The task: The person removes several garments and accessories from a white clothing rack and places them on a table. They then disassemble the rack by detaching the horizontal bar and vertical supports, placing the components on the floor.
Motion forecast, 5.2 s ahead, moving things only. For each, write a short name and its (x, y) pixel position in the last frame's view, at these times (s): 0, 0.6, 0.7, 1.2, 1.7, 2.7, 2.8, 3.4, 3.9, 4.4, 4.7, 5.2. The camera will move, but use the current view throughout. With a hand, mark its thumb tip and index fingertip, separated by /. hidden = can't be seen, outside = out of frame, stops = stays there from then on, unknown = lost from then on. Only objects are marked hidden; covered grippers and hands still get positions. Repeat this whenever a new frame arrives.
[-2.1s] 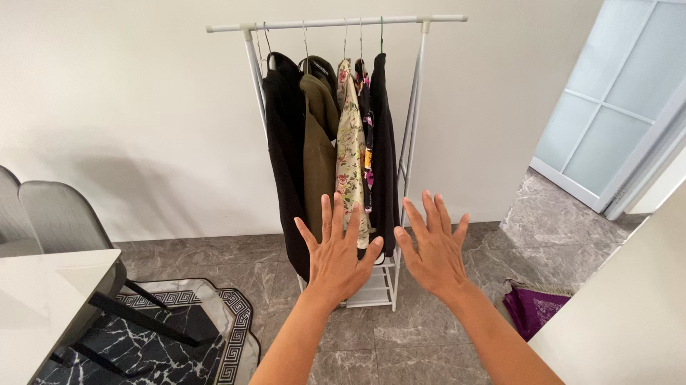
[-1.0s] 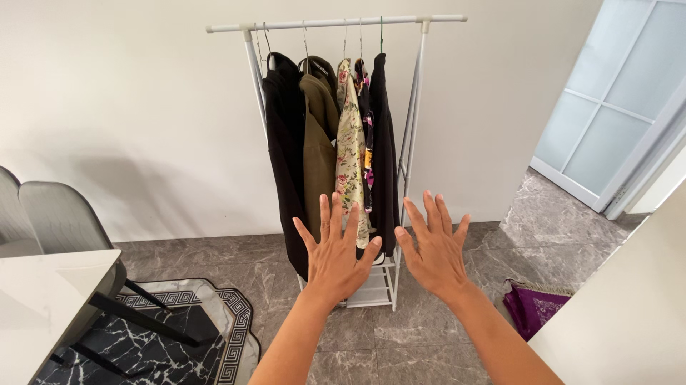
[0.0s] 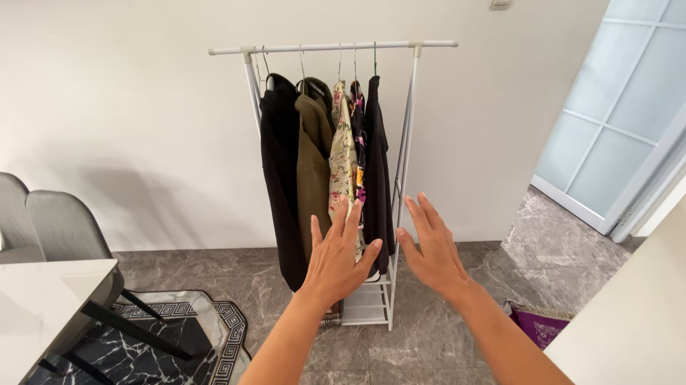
black collared shirt on green hanger: (377, 174) (377, 174) (377, 174) (377, 174) (375, 160) (411, 137) (417, 137) (349, 181) (221, 211) (200, 208) (193, 192) (119, 217)
left hand: (378, 241)/(355, 201) (353, 155)/(345, 134) (351, 145)/(344, 128) (357, 114)/(353, 106) (357, 117)/(350, 105) (352, 97)/(345, 70) (353, 96)/(346, 64) (273, 144)/(272, 143) (169, 173)/(163, 173) (136, 173)/(131, 174) (125, 178)/(118, 181) (26, 210)/(20, 216)
right hand: (400, 232)/(409, 199) (390, 137)/(389, 125) (390, 131)/(393, 121) (374, 105)/(374, 100) (362, 96)/(360, 103) (404, 80)/(404, 64) (411, 84)/(407, 63) (346, 129)/(333, 108) (247, 150)/(245, 143) (234, 155)/(237, 157) (215, 147)/(217, 153) (145, 165)/(145, 171)

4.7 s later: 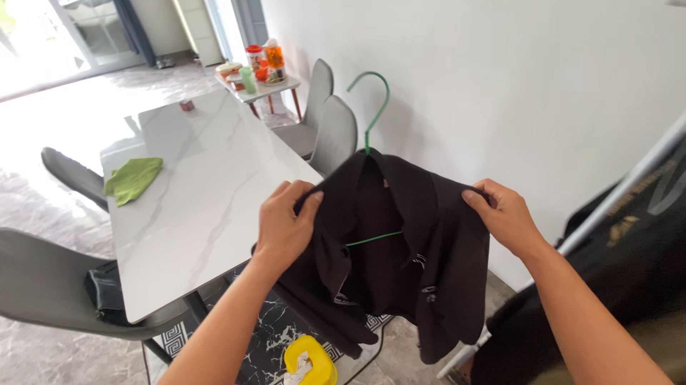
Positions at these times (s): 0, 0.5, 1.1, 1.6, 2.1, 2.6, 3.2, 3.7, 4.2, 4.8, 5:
black collared shirt on green hanger: (381, 251) (308, 210) (266, 200) (261, 189) stops
black multicolor print top on wire hanger: outside outside outside outside outside outside outside outside (474, 185) (263, 178) (224, 184)
left hand: (319, 192)/(314, 188) (258, 154)/(254, 155) (233, 170)/(231, 174) (273, 184)/(268, 176) (390, 143)/(398, 125) (599, 221)/(631, 197) (673, 273)/outside (681, 177)/outside (393, 110)/(392, 116) (227, 167)/(229, 164) (201, 174)/(202, 173)
right hand: (465, 194)/(463, 201) (381, 155)/(378, 159) (305, 178)/(307, 166) (307, 196)/(308, 183) (394, 151)/(403, 129) outside outside unknown

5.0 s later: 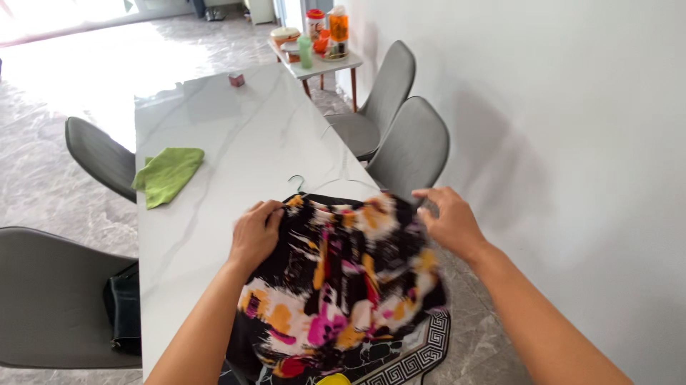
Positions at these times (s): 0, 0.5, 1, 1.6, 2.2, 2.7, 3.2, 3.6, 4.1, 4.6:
black multicolor print top on wire hanger: (338, 278) (399, 254) (399, 254) (399, 254) (399, 254) (399, 254) (399, 254) (399, 254) (399, 254) hidden
cream floral shirt on wire hanger: outside outside outside outside hidden hidden outside (550, 354) (400, 300) (335, 269)
left hand: (280, 210)/(281, 207) (326, 205)/(318, 188) outside unknown
right hand: (420, 212)/(415, 195) (427, 228)/(418, 217) outside unknown

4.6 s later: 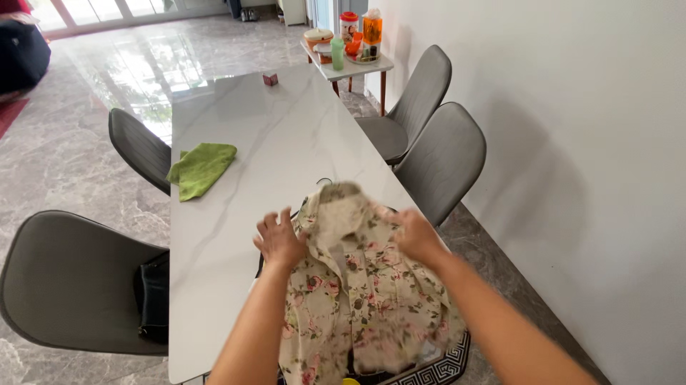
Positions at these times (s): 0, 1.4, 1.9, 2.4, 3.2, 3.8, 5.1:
cream floral shirt on wire hanger: (359, 289) hidden hidden hidden outside outside hidden
olive hoodie on wire hanger: hidden hidden outside hidden hidden outside (326, 216)
left hand: (305, 231)/(288, 206) outside unknown

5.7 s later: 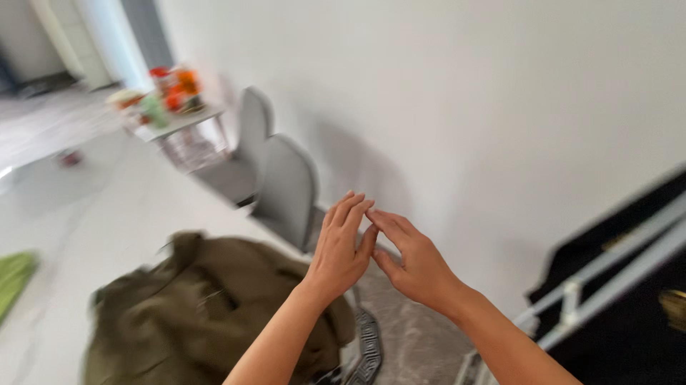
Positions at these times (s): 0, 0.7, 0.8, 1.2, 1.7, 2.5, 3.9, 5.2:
black zip hoodie with gold logo on white hanger: (627, 294) (645, 319) (638, 315) (644, 314) outside outside (186, 307) (241, 245)
left hand: (371, 228)/(370, 202) outside outside outside outside (658, 348)/(620, 300) (60, 282)/(69, 275) (489, 251)/(502, 223)
right hand: (377, 253)/(370, 214) outside outside outside outside outside (227, 294)/(215, 270) (551, 239)/(643, 230)

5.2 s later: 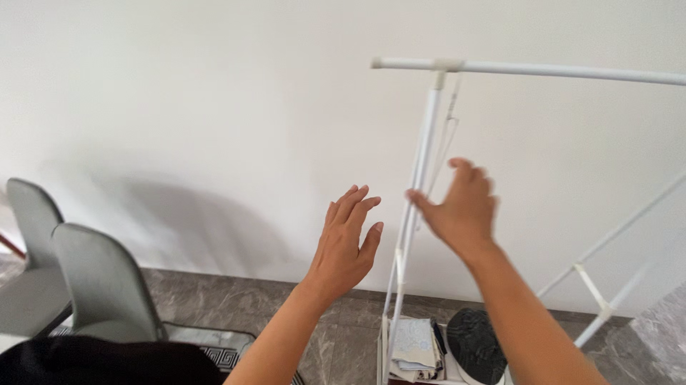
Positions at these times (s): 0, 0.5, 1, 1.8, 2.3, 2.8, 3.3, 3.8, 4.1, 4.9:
empty wire hanger: (442, 160) (442, 160) (463, 135) (283, 292) outside outside outside hidden hidden hidden
left hand: (379, 226)/(377, 201) (429, 216)/(425, 189) (443, 211)/(436, 185) (199, 339)/(197, 336) outside outside (231, 317)/(230, 310) (484, 229)/(485, 225) (621, 203)/(628, 197) outside
right hand: (409, 196)/(452, 167) (448, 186)/(446, 190) (499, 159)/(491, 163) (345, 228)/(342, 233) (194, 344)/(187, 334) (184, 378)/(179, 354) (267, 307)/(251, 300) (508, 236)/(489, 228) outside/(670, 189) outside

